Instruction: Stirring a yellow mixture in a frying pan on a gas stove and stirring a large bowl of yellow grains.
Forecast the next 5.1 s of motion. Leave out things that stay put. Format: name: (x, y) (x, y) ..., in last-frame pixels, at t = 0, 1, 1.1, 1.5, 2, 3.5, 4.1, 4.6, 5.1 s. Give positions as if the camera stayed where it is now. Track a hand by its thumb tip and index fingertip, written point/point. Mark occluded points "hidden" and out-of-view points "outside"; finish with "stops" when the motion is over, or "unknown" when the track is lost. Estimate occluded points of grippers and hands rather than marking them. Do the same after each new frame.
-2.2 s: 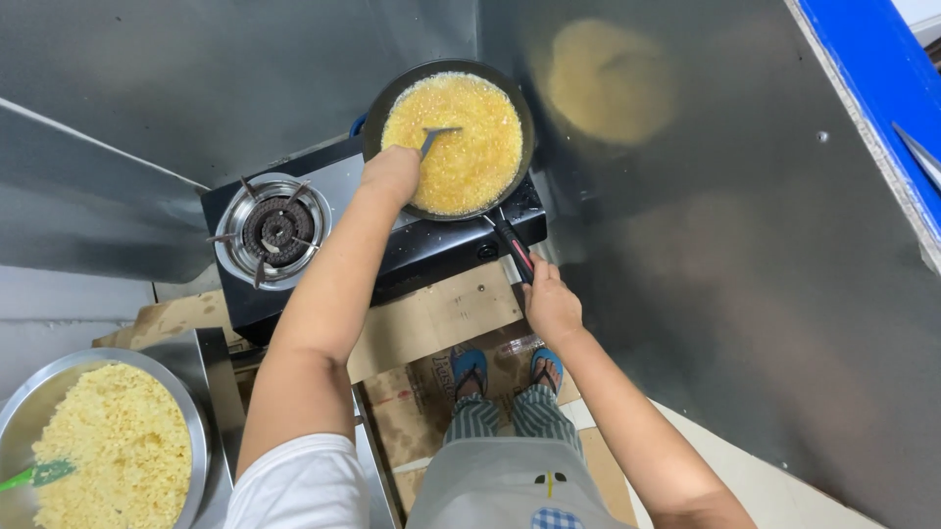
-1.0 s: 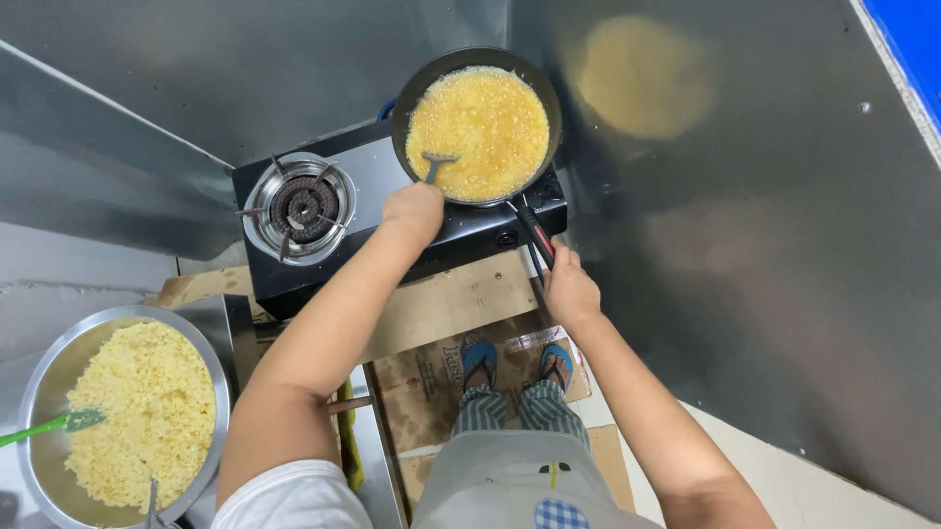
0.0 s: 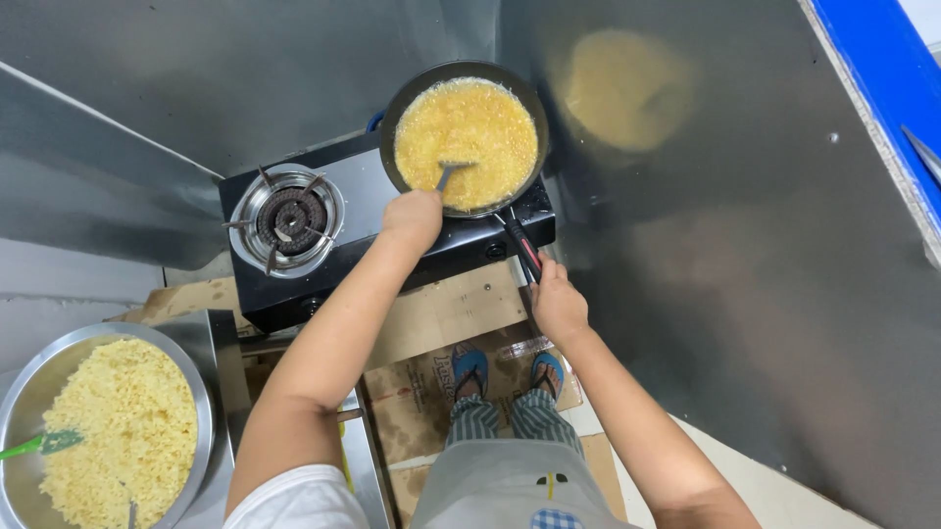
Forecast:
gray slotted spatula: (447, 173) (470, 163) (469, 174) (452, 206) (440, 210) (444, 182) (425, 202) (424, 183) (445, 135)
left hand: (424, 209)/(430, 216) (450, 205)/(454, 207) (447, 218)/(451, 219) (422, 237)/(429, 241) (406, 228)/(407, 224) (413, 215)/(420, 218) (385, 223)/(400, 213) (396, 216)/(408, 209) (427, 167)/(430, 163)

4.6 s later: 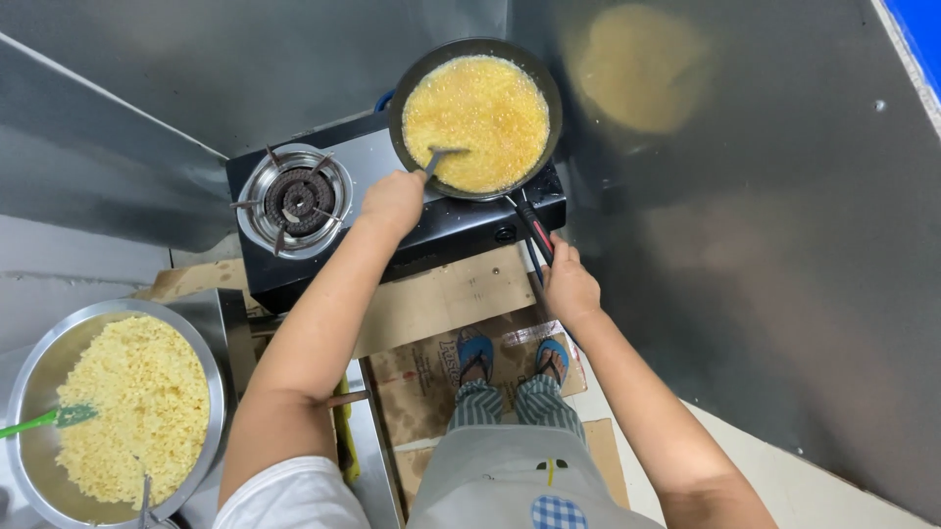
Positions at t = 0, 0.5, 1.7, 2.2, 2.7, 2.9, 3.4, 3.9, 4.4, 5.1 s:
gray slotted spatula: (435, 160) (456, 112) (441, 175) (469, 173) (469, 119) (469, 102) (494, 144) (455, 183) (442, 190) (401, 137)
left hand: (406, 194)/(418, 187) (437, 145)/(440, 141) (402, 205)/(412, 201) (442, 214)/(449, 211) (454, 152)/(454, 153) (463, 137)/(461, 138) (473, 181)/(477, 175) (424, 207)/(427, 206) (410, 225)/(417, 217) (398, 180)/(394, 177)

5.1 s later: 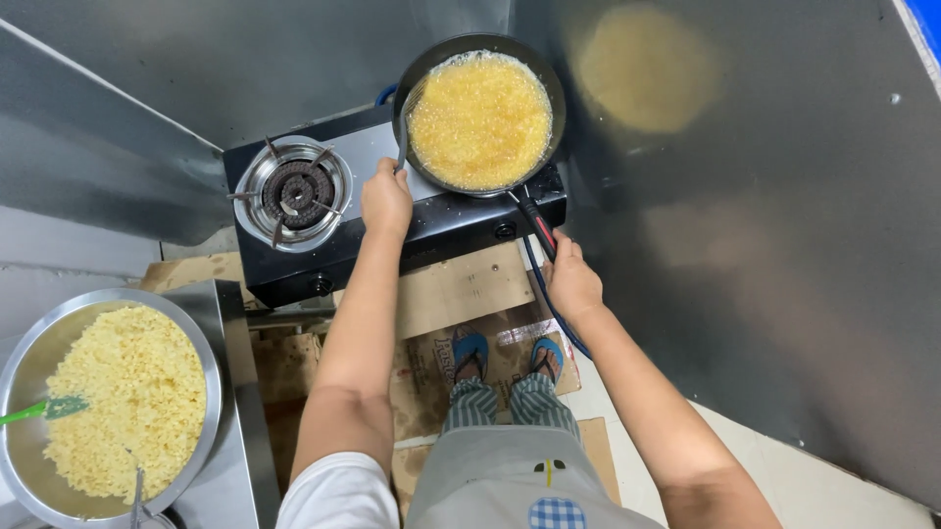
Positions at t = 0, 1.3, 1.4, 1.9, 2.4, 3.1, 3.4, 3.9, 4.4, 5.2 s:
gray slotted spatula: (404, 129) (474, 177) (466, 173) (427, 143) (465, 126) (506, 170) (475, 161) (427, 140) (456, 119) (476, 170)
left hand: (400, 172)/(396, 169) (459, 234)/(455, 228) (450, 230)/(445, 223) (415, 195)/(413, 191) (463, 175)/(459, 172) (487, 223)/(484, 217) (460, 216)/(457, 210) (419, 192)/(416, 189) (457, 169)/(453, 169) (453, 213)/(453, 209)

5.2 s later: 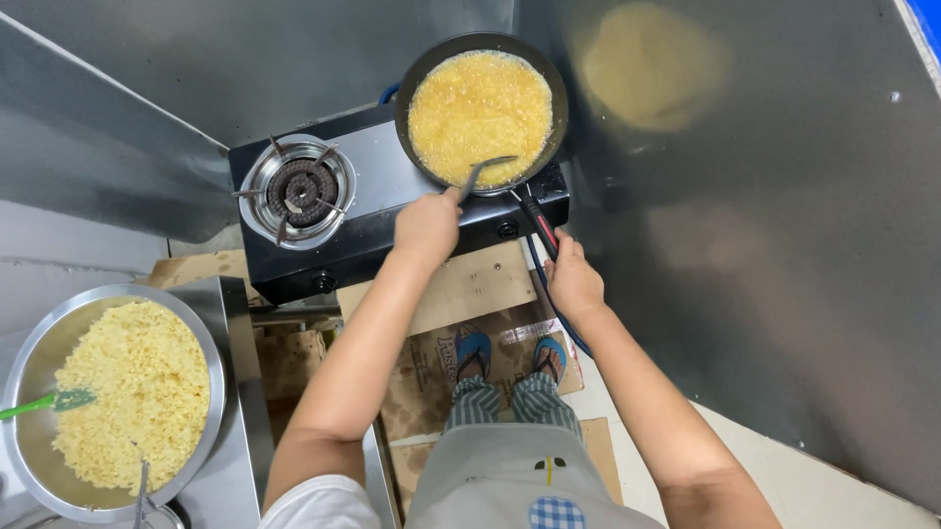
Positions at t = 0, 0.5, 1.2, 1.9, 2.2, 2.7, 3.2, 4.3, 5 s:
gray slotted spatula: (478, 169) (456, 174) (475, 103) (438, 165) (442, 169) (453, 170) (463, 110) (451, 173) (440, 181)
left hand: (455, 211)/(455, 207) (427, 214)/(432, 213) (454, 131)/(455, 133) (415, 204)/(422, 204) (403, 206)/(412, 202) (420, 205)/(429, 204) (446, 145)/(445, 146) (422, 211)/(423, 204) (425, 241)/(422, 231)
right hand: (547, 263)/(558, 235) (548, 263)/(557, 235) (547, 263)/(556, 235) (547, 265)/(556, 236) (547, 265)/(557, 236) (548, 265)/(557, 235) (545, 263)/(554, 235) (548, 266)/(557, 237) (573, 294)/(600, 262)

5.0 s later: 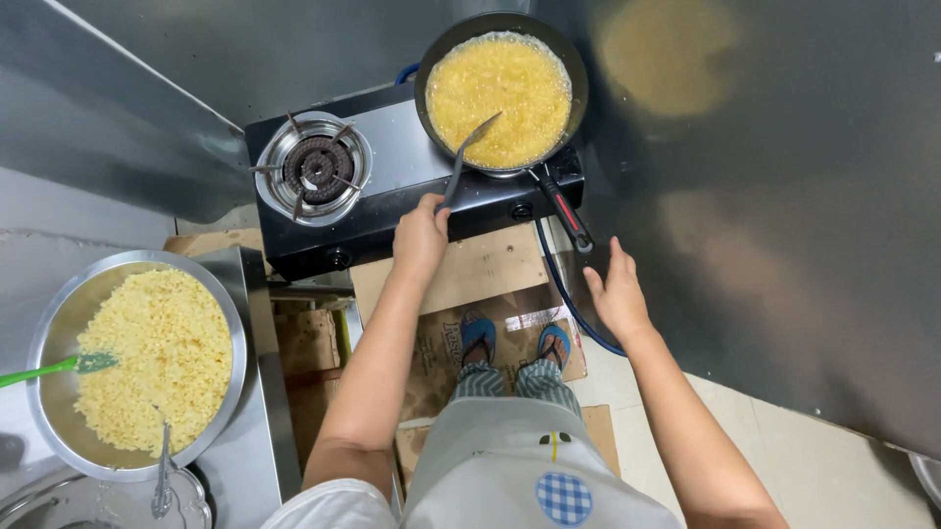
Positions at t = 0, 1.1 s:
right hand: (588, 270)/(615, 240) (639, 394)/(623, 391)

